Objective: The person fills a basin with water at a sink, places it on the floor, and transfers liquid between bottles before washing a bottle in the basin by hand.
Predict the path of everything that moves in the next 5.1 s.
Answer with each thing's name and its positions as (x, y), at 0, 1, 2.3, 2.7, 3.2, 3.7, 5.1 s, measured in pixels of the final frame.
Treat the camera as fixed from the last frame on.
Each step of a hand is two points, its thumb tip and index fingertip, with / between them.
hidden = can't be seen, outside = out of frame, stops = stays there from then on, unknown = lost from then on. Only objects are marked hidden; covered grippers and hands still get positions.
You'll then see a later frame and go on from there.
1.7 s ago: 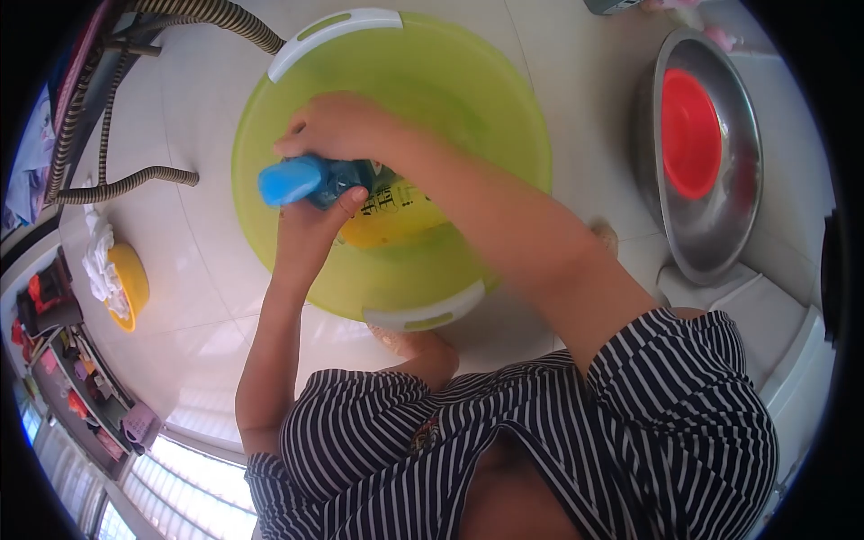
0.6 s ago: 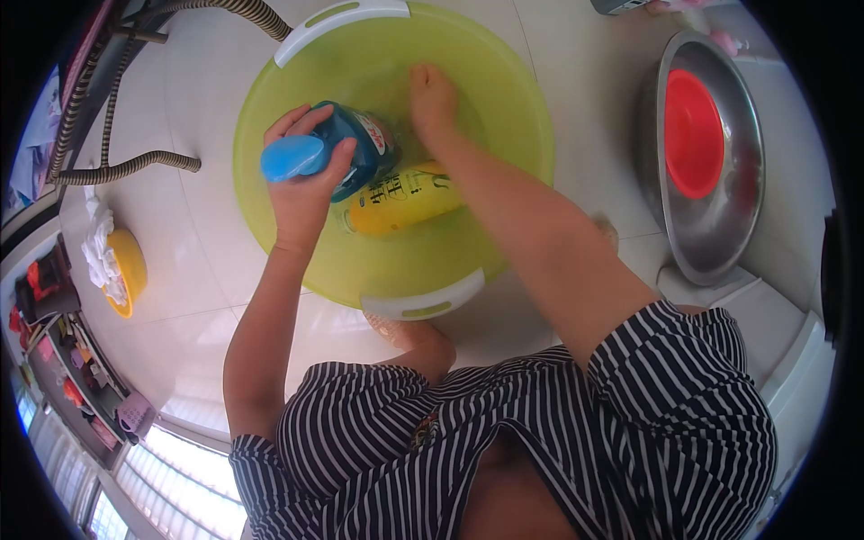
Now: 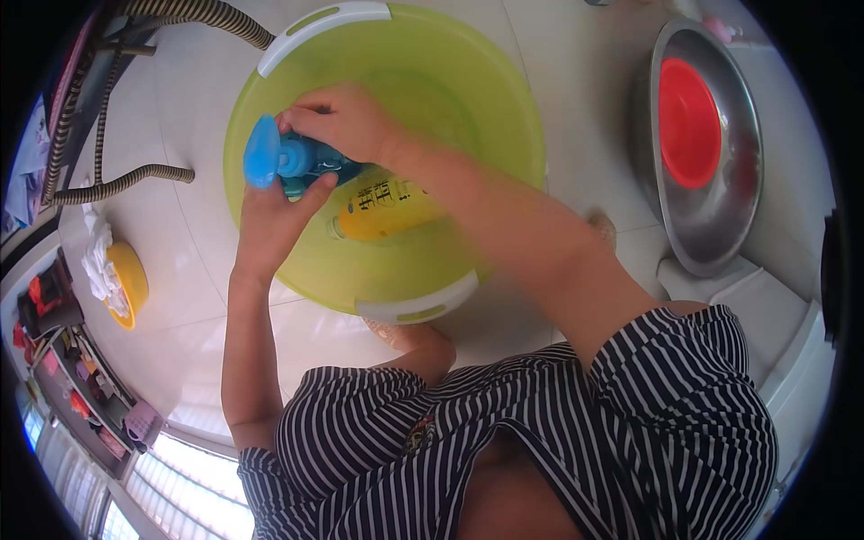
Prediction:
blue pump bottle: (321, 162) (327, 156) (323, 194) (322, 177) (294, 179) (315, 167) (310, 185)
left hand: (329, 174)/(290, 122) (340, 165)/(295, 142) (325, 158)/(307, 150) (256, 142)/(279, 174) (147, 175)/(189, 199) (257, 136)/(272, 155) (282, 181)/(298, 155)
right hand: (292, 115)/(287, 124) (344, 92)/(345, 97) (301, 129)/(289, 133) (332, 130)/(329, 141) (363, 131)/(354, 144) (382, 82)/(376, 92) (296, 222)/(274, 173)

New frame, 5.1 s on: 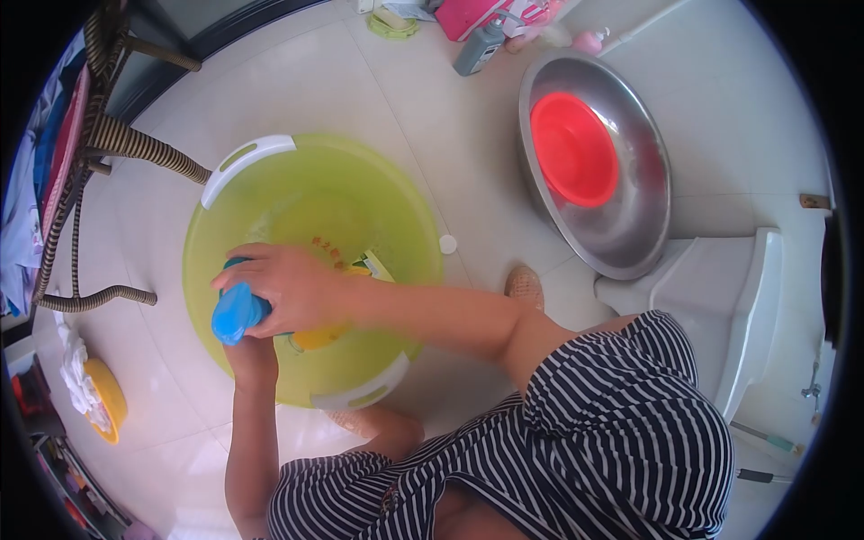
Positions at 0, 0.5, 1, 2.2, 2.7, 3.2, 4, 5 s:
blue pump bottle: (257, 300) (265, 357) (339, 94) (371, 104) stops
yellow corn drink bottle: (340, 308) (340, 308) (340, 308) (301, 289) (293, 291) (285, 269) (236, 337) (235, 315)
left hand: (232, 298)/(242, 275) (240, 295)/(252, 275) (284, 291)/(267, 272) (292, 314)/(266, 269) (255, 302)/(250, 287) (246, 298)/(238, 288) (223, 289)/(218, 286) (179, 321)/(215, 300)
right hand: (247, 329)/(224, 289) (237, 378)/(205, 328) outside (322, 306)/(294, 261) (310, 308)/(309, 255) (299, 281)/(303, 230) (276, 339)/(249, 268) (311, 203)/(298, 207)

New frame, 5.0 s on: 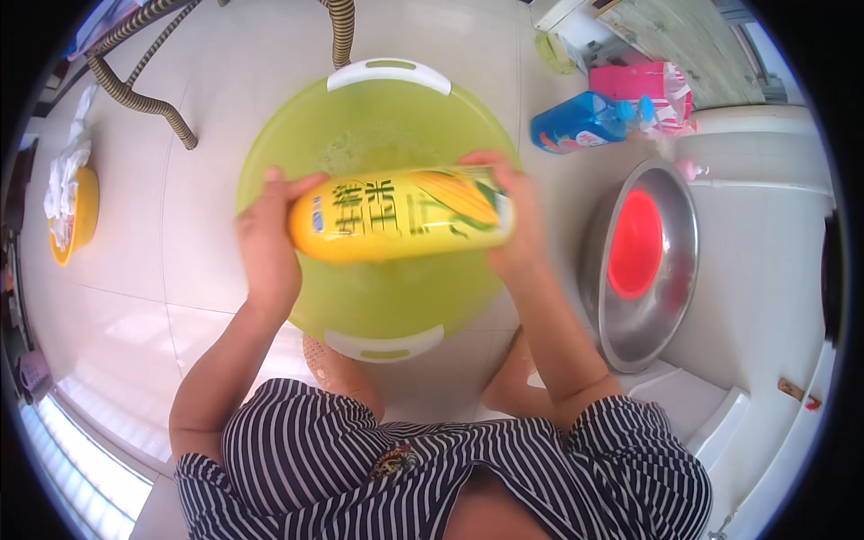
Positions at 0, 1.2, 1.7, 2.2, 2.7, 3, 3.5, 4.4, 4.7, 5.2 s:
yellow corn drink bottle: (400, 213) (409, 242) (422, 223) (400, 220) (423, 259) (416, 196) (492, 155) (533, 131) (509, 135) (513, 137)
left hand: (269, 175)/(318, 180) (274, 173)/(317, 180) (296, 180)/(333, 190) (311, 195)/(339, 200) (335, 200)/(353, 207) (330, 192)/(349, 184) (316, 184)/(352, 182) (305, 189)/(332, 184) stops
right hand: (506, 165)/(474, 156) (505, 230)/(467, 191) (502, 185)/(474, 168) (459, 199)/(445, 178) (430, 321)/(434, 223) (451, 321)/(484, 117) (507, 186)/(524, 114) (591, 150)/(592, 90) (546, 137)/(550, 86) (532, 141)/(541, 93)

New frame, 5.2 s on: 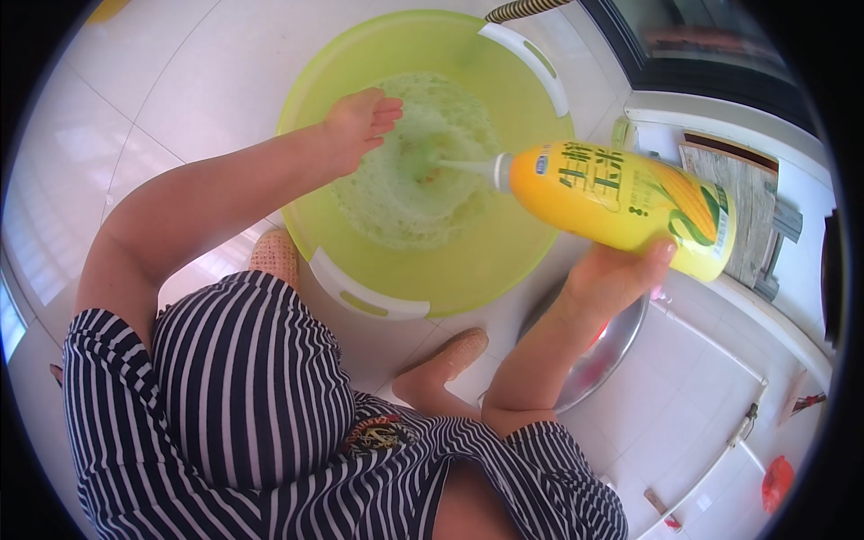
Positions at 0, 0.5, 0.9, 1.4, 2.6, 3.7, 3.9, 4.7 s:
yellow corn drink bottle: (618, 201) (516, 165) (493, 163) (440, 197) (430, 212) (388, 207) (396, 185) (480, 168)
left hand: (379, 92)/(401, 106) (382, 94)/(400, 106) (454, 183)/(454, 152) (409, 208)/(407, 184) (413, 103)/(406, 95) (414, 72)/(405, 67) (421, 75)/(412, 62) (482, 48)/(485, 60)
right hand: (655, 228)/(660, 192) (530, 161)/(567, 153) (546, 161)/(531, 141) (418, 231)/(425, 165) (402, 232)/(404, 183) (349, 183)/(383, 150) (369, 146)/(411, 136) (445, 186)/(501, 141)

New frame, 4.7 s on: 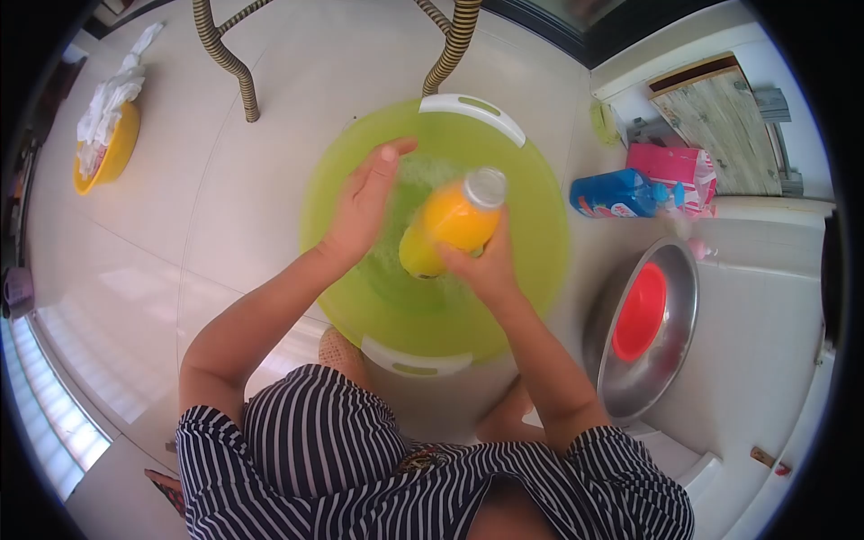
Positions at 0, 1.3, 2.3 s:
yellow corn drink bottle: (452, 227) (464, 228) (484, 234)
left hand: (390, 146)/(412, 142) (395, 202)/(417, 198) (407, 184)/(431, 174)
right hand: (426, 254)/(465, 194) (508, 248)/(558, 193) (531, 275)/(591, 233)

